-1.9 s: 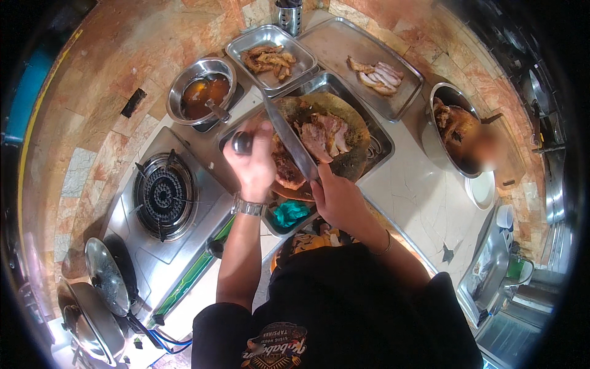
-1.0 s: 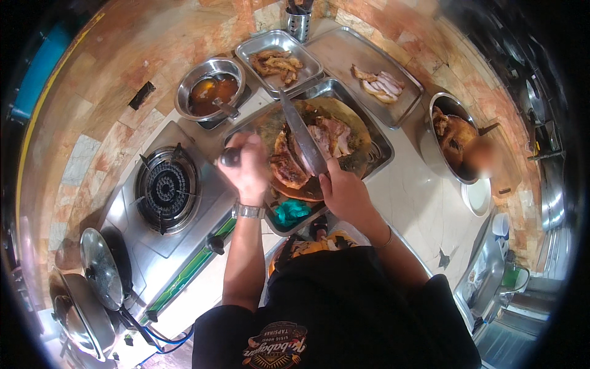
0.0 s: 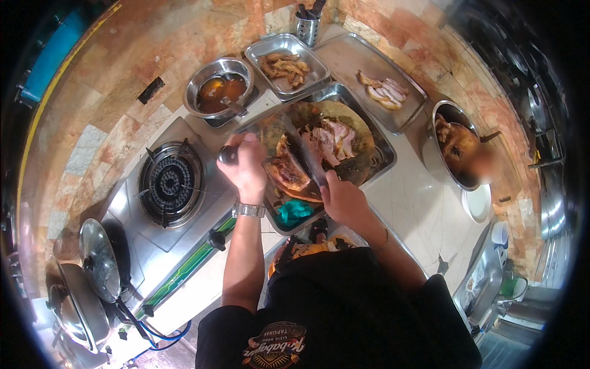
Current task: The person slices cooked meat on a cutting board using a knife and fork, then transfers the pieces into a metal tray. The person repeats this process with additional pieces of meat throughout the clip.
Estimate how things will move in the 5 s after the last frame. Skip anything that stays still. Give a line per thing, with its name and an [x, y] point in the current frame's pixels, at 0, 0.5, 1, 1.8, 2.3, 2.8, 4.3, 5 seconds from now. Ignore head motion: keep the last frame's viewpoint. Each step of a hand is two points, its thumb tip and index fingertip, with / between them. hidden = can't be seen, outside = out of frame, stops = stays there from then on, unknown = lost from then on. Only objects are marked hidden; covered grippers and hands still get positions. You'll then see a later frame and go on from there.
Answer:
large chef's knife: [309, 155] [298, 156] [299, 176] [297, 177] [289, 167] [297, 171] [296, 122] [309, 158]
black-handled carving fork: [232, 156] [228, 167] [241, 170] [246, 148] [241, 140] [249, 132] [229, 145] [218, 176]
chunk of roast pork: [289, 170] [292, 167] [289, 170] [288, 171] [284, 177] [288, 175] [282, 181] [273, 186]
left hand: [248, 134]/[251, 143] [242, 148]/[242, 160] [260, 148]/[262, 156] [264, 128]/[266, 136] [263, 120]/[260, 135] [271, 115]/[270, 133] [245, 127]/[242, 142] [218, 152]/[216, 167]
right hand: [323, 185]/[331, 176] [317, 196]/[323, 188] [318, 216]/[323, 210] [313, 212]/[316, 201] [309, 209]/[313, 203] [312, 207]/[315, 197] [316, 173]/[325, 159] [325, 184]/[332, 181]

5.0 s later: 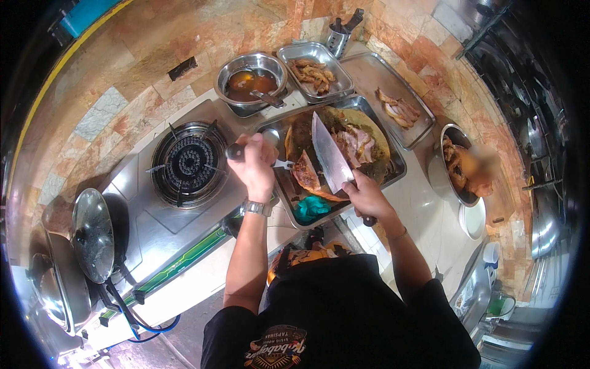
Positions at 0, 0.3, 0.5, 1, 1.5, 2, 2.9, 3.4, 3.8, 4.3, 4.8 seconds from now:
large chef's knife: [332, 159] [328, 155] [324, 159] [325, 159] [313, 155] [318, 157] [329, 165] [319, 162] [319, 159] [315, 155] [316, 161]
black-handled carving fork: [254, 157] [276, 138] [276, 137] [265, 148] [261, 161] [259, 165] [256, 176] [265, 175] [255, 157] [254, 150] [257, 162]
left hand: [258, 133]/[253, 148] [295, 123]/[293, 136] [296, 122]/[295, 135] [285, 129]/[281, 142] [280, 139]/[271, 156] [275, 145]/[269, 160] [223, 157]/[227, 174] [237, 156]/[239, 175] [270, 136]/[264, 153] [267, 132]/[265, 146] [263, 139]/[258, 154]
right hand: [345, 184]/[349, 183] [342, 192]/[349, 186] [341, 196]/[346, 189] [336, 182]/[340, 175] [330, 186]/[334, 178] [331, 187]/[338, 176] [343, 192]/[347, 189] [336, 192]/[344, 185] [339, 196]/[344, 188] [334, 187]/[337, 179] [331, 190]/[336, 186]

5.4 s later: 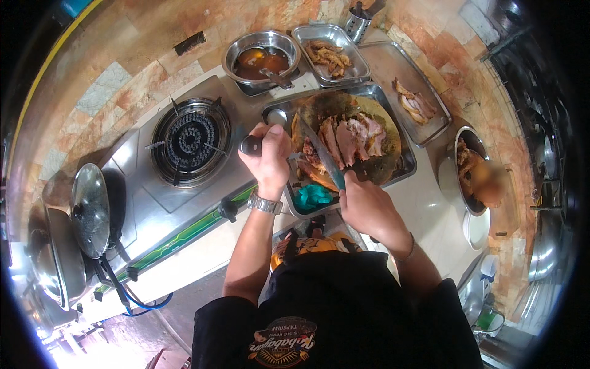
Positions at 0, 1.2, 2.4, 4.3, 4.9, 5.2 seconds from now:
large chef's knife: [324, 155] [311, 144] [320, 152] [398, 142] [421, 131] [491, 156]
black-handled carving fork: [255, 147] [255, 146] [262, 173] [259, 154] [317, 97] [470, 108]
chunk of roast pork: [313, 167] [306, 160] [317, 155] stops
small browned pork scrap: hidden hidden hidden [289, 146] [345, 96] [456, 128]
left hand: [275, 128]/[273, 142] [276, 124]/[268, 144] [223, 162]/[231, 177] [203, 146]/[215, 167] [254, 75]/[263, 104] [456, 61]/[448, 84]
right hand: [348, 193]/[354, 187] [330, 181]/[335, 175] [337, 185]/[345, 179] [407, 182]/[402, 178] [426, 178]/[426, 174] [473, 201]/[477, 203]

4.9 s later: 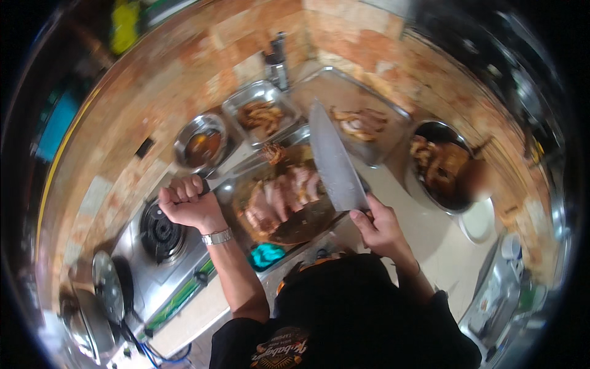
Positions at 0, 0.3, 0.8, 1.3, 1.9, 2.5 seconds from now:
large chef's knife: [336, 164] [440, 147] [432, 190] [308, 228] [236, 191] [312, 249]
black-handled carving fork: [217, 181] [364, 116] [272, 155] [204, 217] [190, 250] [221, 239]
small browned pork scrap: [273, 154] [401, 131] [419, 147] stops
metal sauce spoon: [208, 163] [208, 163] [208, 163] [208, 163] [205, 163] [215, 132]
left hand: [160, 188]/[177, 203] [303, 83]/[311, 113] [303, 143]/[291, 148] [210, 215]/[199, 205] [179, 287]/[179, 271] [222, 280]/[212, 255]
right hand: [355, 212]/[358, 206] [432, 211]/[439, 210] [432, 233]/[429, 226] [345, 252]/[339, 250] [271, 204]/[275, 198] [319, 290]/[323, 280]

